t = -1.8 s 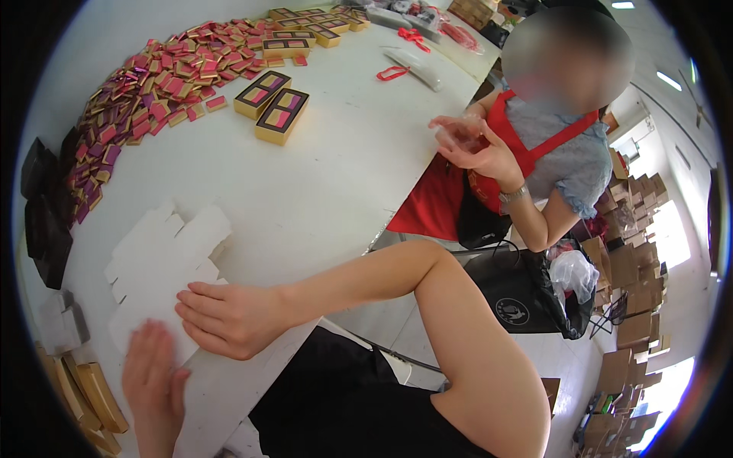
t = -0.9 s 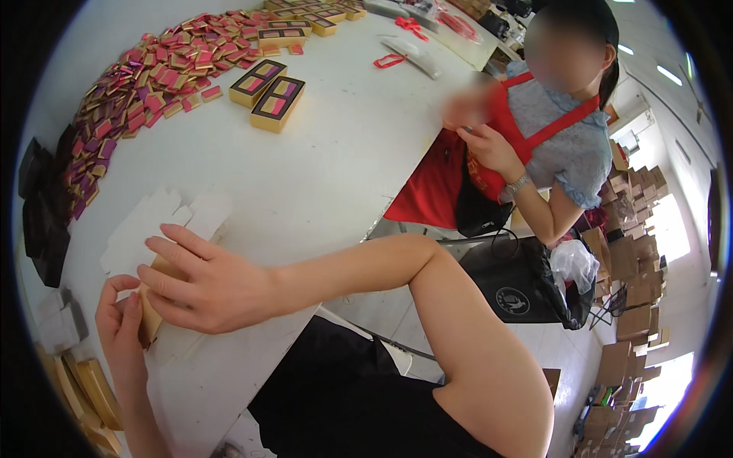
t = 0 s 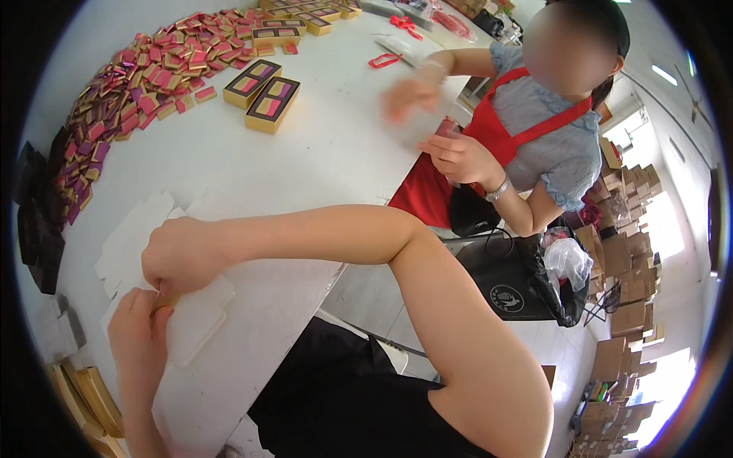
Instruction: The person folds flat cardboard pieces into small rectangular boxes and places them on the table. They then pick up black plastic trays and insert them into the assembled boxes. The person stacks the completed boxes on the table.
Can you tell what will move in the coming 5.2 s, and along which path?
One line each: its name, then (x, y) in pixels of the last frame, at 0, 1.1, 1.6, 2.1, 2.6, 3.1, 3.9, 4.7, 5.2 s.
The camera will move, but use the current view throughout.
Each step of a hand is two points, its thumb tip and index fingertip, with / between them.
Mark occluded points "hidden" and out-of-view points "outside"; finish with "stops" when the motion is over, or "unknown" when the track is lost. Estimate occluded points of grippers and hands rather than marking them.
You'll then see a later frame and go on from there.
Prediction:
gold and white cardboard box: (163, 295) (181, 339) (177, 279) (177, 281) (187, 263) (178, 272) (178, 253) (166, 254) (171, 270)
left hand: (155, 309)/(154, 308) (152, 322)/(135, 286) (154, 264)/(142, 233) (136, 293)/(139, 249) (143, 283)/(149, 245) (149, 251)/(157, 214) (140, 270)/(145, 246) (149, 327)/(137, 302) (169, 329)/(166, 319)
right hand: (176, 289)/(177, 283) (245, 375)/(228, 363) (181, 336)/(184, 325) (194, 342)/(189, 333) (192, 331)/(182, 324) (204, 307)/(185, 313) (177, 309)/(178, 301) (185, 302)/(166, 283) (208, 314)/(202, 306)

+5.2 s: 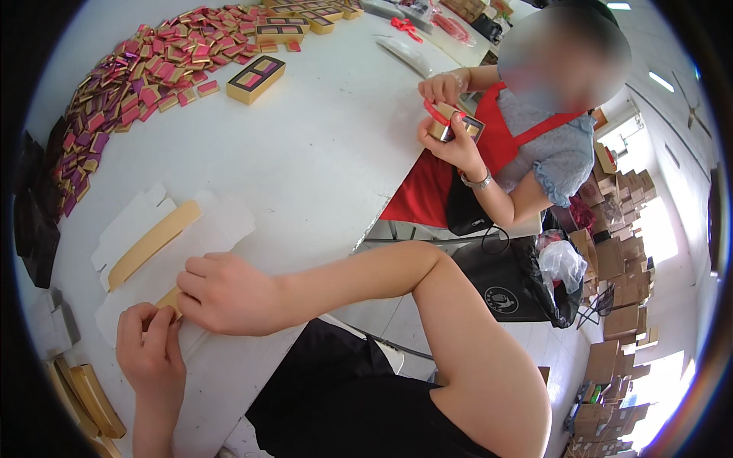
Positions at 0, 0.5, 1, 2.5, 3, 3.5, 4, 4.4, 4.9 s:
gold and white cardboard box: (172, 263) (159, 263) (201, 304) (155, 289) (149, 275) (159, 288) (149, 284) (170, 317) (180, 316)
left hand: (168, 324)/(166, 313) (161, 299)/(158, 295) (154, 323)/(152, 314) (182, 344)/(174, 325) (154, 300)/(140, 268) (155, 266)/(157, 255) (137, 262)/(135, 260) (129, 339)/(130, 329) (185, 383)/(173, 374)
right hand: (209, 309)/(203, 301) (193, 278)/(191, 285) (257, 254)/(216, 274) (220, 325)/(187, 324) (189, 324)/(180, 317) (186, 325)/(183, 315) (195, 316)/(201, 301) (211, 303)/(205, 292) (192, 256)/(178, 265)

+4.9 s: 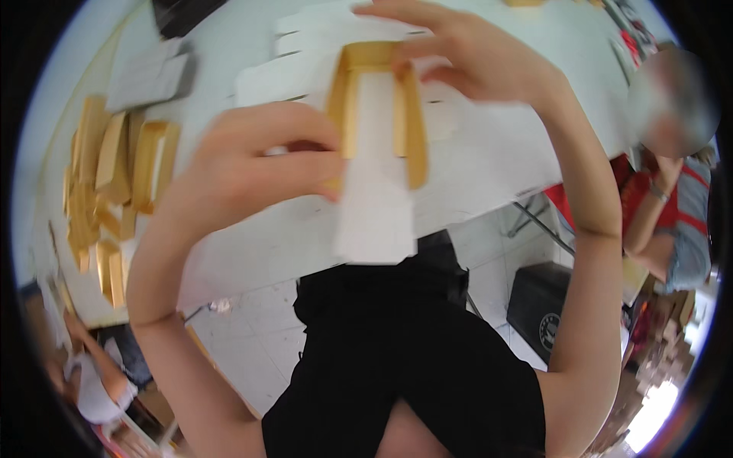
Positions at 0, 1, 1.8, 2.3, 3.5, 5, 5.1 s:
gold and white cardboard box: (376, 126) (375, 109) (365, 73) (376, 70) (369, 50) (395, 86) (403, 113)
left hand: (322, 194)/(325, 174) (370, 194)/(384, 190) (356, 144)/(370, 126) (360, 90)/(359, 89) (349, 125)/(360, 99) (334, 122)/(366, 65) (340, 142)/(363, 80)
right hand: (418, 87)/(400, 84) (422, 175)/(416, 166) (410, 102)/(399, 90) (427, 78)/(388, 46) (412, 89)/(404, 87) (450, 121)/(460, 106) (464, 136)/(470, 116)

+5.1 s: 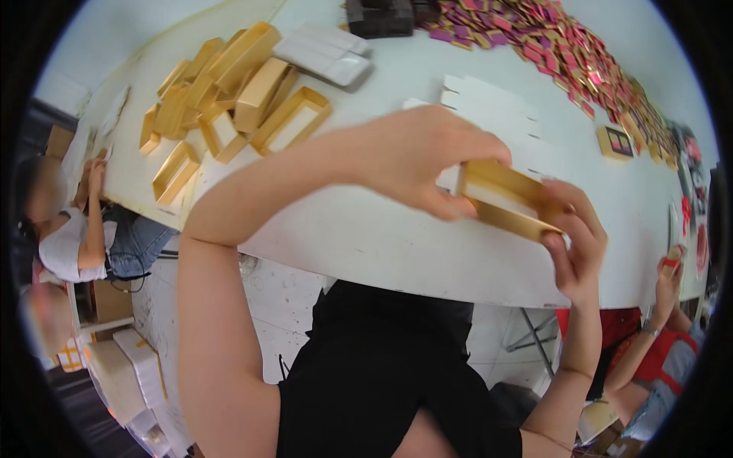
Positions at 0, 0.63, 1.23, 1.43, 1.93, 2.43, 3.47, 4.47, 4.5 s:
gold and white cardboard box: (510, 200) outside (316, 32) stops
gold and white cardboard box: (490, 120) (490, 120) (493, 164) (505, 170) (505, 161) (498, 162) (481, 187) (492, 179) (491, 178)
left hand: (458, 197)/(497, 164) (282, 5)/(255, 2) (448, 202)/(456, 174) (472, 174)/(465, 166) (483, 156)/(487, 137) (478, 143)/(471, 128) (519, 168)/(507, 154) (499, 173)/(496, 159) (496, 172)/(495, 158)
right hand: (537, 236)/(548, 224) (485, 207)/(495, 158) (498, 214)/(496, 186) (515, 189)/(513, 178) (511, 188)/(509, 174) (498, 153)/(499, 153) (485, 240)/(487, 227) (493, 205)/(488, 197) (494, 199)/(489, 192)

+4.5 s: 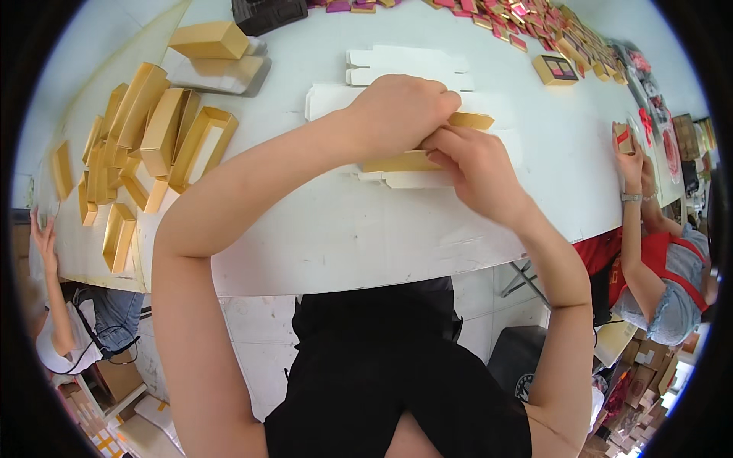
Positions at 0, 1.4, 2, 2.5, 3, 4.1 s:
gold and white cardboard box: (421, 144) (430, 160) (425, 136) (419, 110) (425, 102) (418, 98)
left hand: (433, 133)/(428, 118) (411, 192)/(422, 188) (407, 152)/(424, 146) (425, 157)/(426, 137) (413, 82)/(424, 61) (413, 74)/(411, 69)
right hand: (436, 163)/(428, 156) (453, 187)/(450, 180) (452, 151)/(448, 140) (480, 160)/(446, 131) (442, 142)/(436, 139) (428, 149)/(439, 132)

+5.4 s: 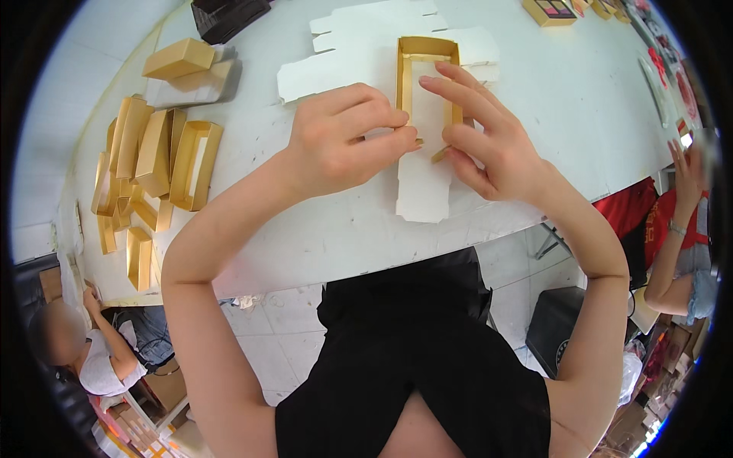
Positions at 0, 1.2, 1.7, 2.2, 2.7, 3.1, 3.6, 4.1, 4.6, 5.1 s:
gold and white cardboard box: (427, 109) (438, 84) (430, 99) (415, 105) (118, 102) hidden hidden hidden hidden hidden
gold and white cardboard box: (364, 52) (364, 52) (364, 52) (364, 52) (364, 52) (404, 76) (414, 71) (404, 112) (402, 104) (469, 40)
left hand: (405, 134)/(402, 138) (421, 78)/(433, 48) (407, 135)/(423, 60) (401, 161)/(377, 85) (105, 102)/(95, 122) (374, 147)/(375, 101) (384, 117)/(376, 107) (387, 124)/(379, 124) (386, 145)/(382, 143) (404, 4)/(422, 20)
right hand: (445, 146)/(464, 142) (446, 139)/(445, 129) (468, 146)/(472, 138) (492, 130)/(466, 97) (431, 142)/(421, 93) (453, 137)/(436, 102) (463, 113)/(451, 98) (449, 141)/(434, 123) (440, 140)/(427, 127) (421, 128)/(404, 89)

